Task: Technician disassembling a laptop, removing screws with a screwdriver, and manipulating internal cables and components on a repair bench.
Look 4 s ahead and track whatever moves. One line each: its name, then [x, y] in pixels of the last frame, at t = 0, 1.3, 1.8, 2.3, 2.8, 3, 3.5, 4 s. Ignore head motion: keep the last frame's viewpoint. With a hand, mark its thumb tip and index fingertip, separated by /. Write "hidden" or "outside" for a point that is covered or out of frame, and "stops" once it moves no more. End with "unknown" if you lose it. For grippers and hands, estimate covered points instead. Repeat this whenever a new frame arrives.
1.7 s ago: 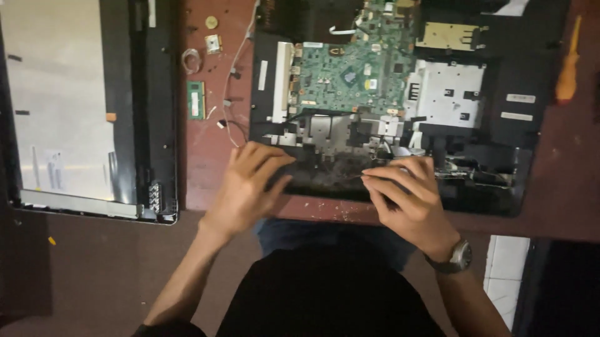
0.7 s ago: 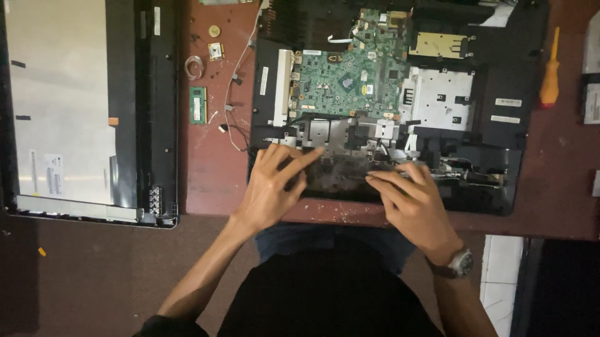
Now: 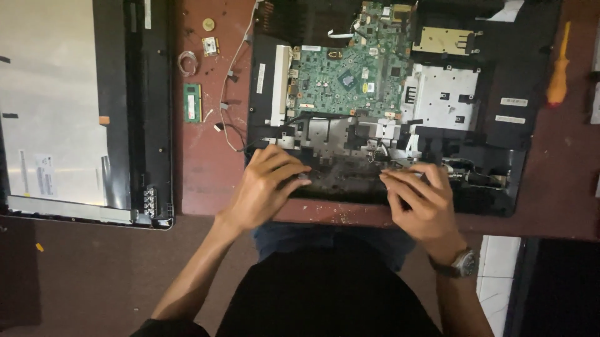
left hand: [307, 178]/[307, 172] [292, 169]/[297, 167] [298, 174]/[298, 168] [296, 171]/[298, 174] [300, 181]/[301, 169] [304, 186]/[305, 174] [296, 171]/[286, 147] [327, 197]/[328, 174]
right hand: [390, 176]/[380, 180] [379, 178]/[374, 175] [379, 178]/[375, 173] [375, 185]/[377, 175] [391, 198]/[388, 195] [390, 194]/[389, 187] [376, 184]/[373, 178] [370, 183]/[373, 173]

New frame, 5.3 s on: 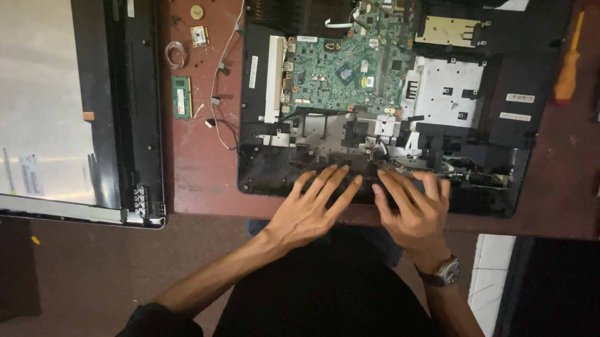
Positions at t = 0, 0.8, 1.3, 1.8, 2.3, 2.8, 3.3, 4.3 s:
orange screwdriver with red cap: [569, 66] [569, 66] [569, 66] [569, 66] [569, 66] [569, 66] [570, 58] [573, 36]
left hand: [344, 202]/[361, 182] [368, 208]/[388, 171] [372, 213]/[389, 172] [371, 212]/[387, 173] [372, 217]/[385, 161] [372, 224]/[382, 160] [355, 198]/[366, 195] [373, 213]/[363, 217]
right hand: [374, 184]/[379, 174] [378, 183]/[390, 176] [381, 192]/[392, 177] [377, 206]/[387, 181] [382, 206]/[391, 179] [521, 169]/[514, 165] [550, 72]/[569, 67] [567, 43]/[583, 28]

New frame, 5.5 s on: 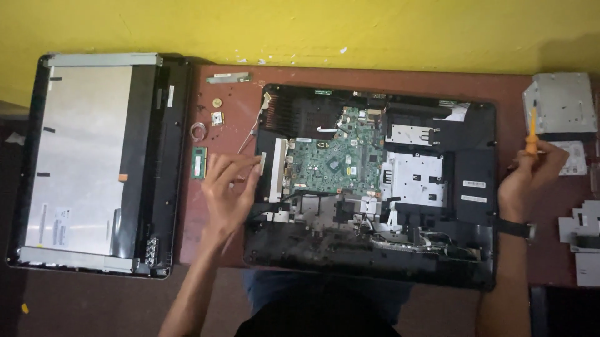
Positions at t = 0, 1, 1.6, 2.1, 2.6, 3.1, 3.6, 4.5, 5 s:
orange screwdriver with red cap: [532, 139] [508, 150] [508, 151] [503, 148] [495, 156] stops
left hand: [261, 167]/[261, 161] [187, 126]/[194, 102] [193, 119]/[206, 94] [179, 141]/[181, 131] [220, 225]/[226, 222] [226, 226]/[229, 222] [229, 227]/[229, 223] [201, 131]/[196, 116] [207, 149]/[205, 146]
right hand: [525, 153]/[535, 148] [503, 151]/[511, 143] [503, 154]/[511, 145] [503, 159]/[523, 147] [242, 145]/[234, 143] [219, 119]/[207, 122] [219, 119]/[205, 122] [224, 124]/[219, 122] [474, 145]/[483, 125]

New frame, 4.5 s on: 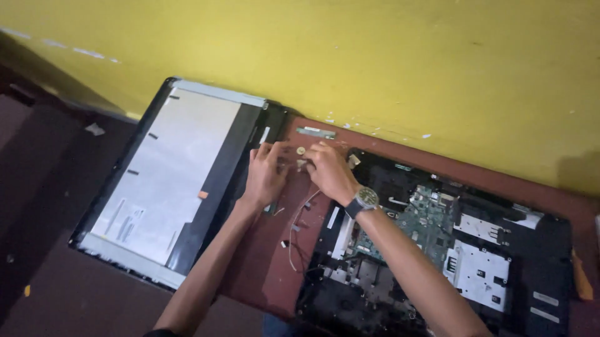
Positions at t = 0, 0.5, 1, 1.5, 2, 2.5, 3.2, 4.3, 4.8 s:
orange screwdriver with red cap: [579, 272] [579, 272] [579, 272] outside outside outside [530, 295] [446, 186] [444, 185]
left hand: [287, 166]/[290, 153] [286, 184]/[287, 181] [279, 185]/[276, 173] [382, 249]/[388, 239] [443, 309]/[435, 299] [442, 320]/[439, 312] [426, 282]/[425, 280] [411, 206]/[421, 198] [406, 205]/[416, 201]
right hand: [307, 166]/[303, 163] [556, 252]/[567, 235] [582, 334]/outside [582, 268]/[590, 267] outside outside [510, 302]/[544, 282] [427, 199]/[443, 164] [428, 198]/[441, 162]

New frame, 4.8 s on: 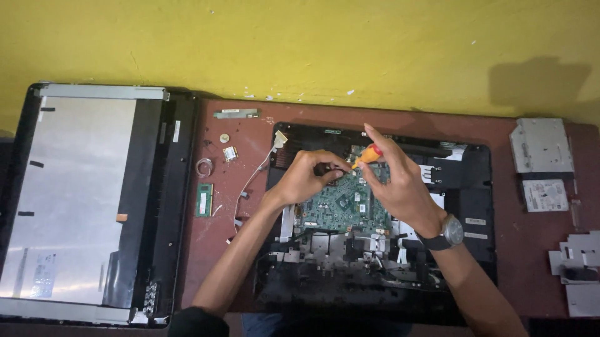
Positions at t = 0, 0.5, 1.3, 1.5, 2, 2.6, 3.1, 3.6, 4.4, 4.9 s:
orange screwdriver with red cap: [366, 157] [361, 158] [360, 163] [358, 163] [359, 166] [359, 165] [360, 162] [361, 167] stops
right hand: [361, 165]/[365, 126] [360, 163]/[360, 141] [369, 164]/[361, 156] [365, 164]/[361, 158] [369, 164]/[361, 161] [364, 168]/[355, 162] [369, 165]/[362, 160] [369, 172]/[362, 166] [370, 172]/[361, 169] [364, 172]/[355, 165]

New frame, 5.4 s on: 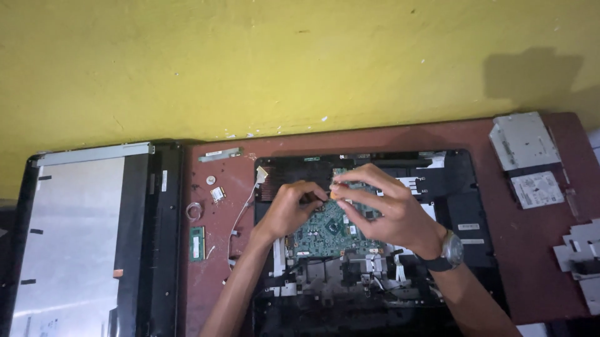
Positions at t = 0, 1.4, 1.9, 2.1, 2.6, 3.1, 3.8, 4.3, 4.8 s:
orange screwdriver with red cap: [334, 195] [336, 191] [336, 190] [335, 191] [335, 192] [335, 190] [337, 186] [349, 179] [352, 171]
open black laptop chassis with green motherboard: [371, 240] [371, 240] [371, 240] [371, 240] [371, 240] [371, 240] [371, 240] [374, 225] [380, 219]
left hand: [323, 206]/[328, 200] [322, 203]/[326, 197] [322, 204]/[326, 197] [320, 204]/[325, 197] [321, 205]/[325, 197] [320, 204]/[326, 197] [319, 205]/[323, 188] [321, 192]/[325, 171] [328, 192]/[334, 173]
right hand: [341, 202]/[329, 195] [346, 194]/[333, 191] [345, 192]/[333, 189] [344, 195]/[332, 194] [344, 194]/[332, 191] [346, 194]/[335, 195] [347, 187]/[336, 186] [360, 185]/[353, 176] [359, 173]/[354, 166]

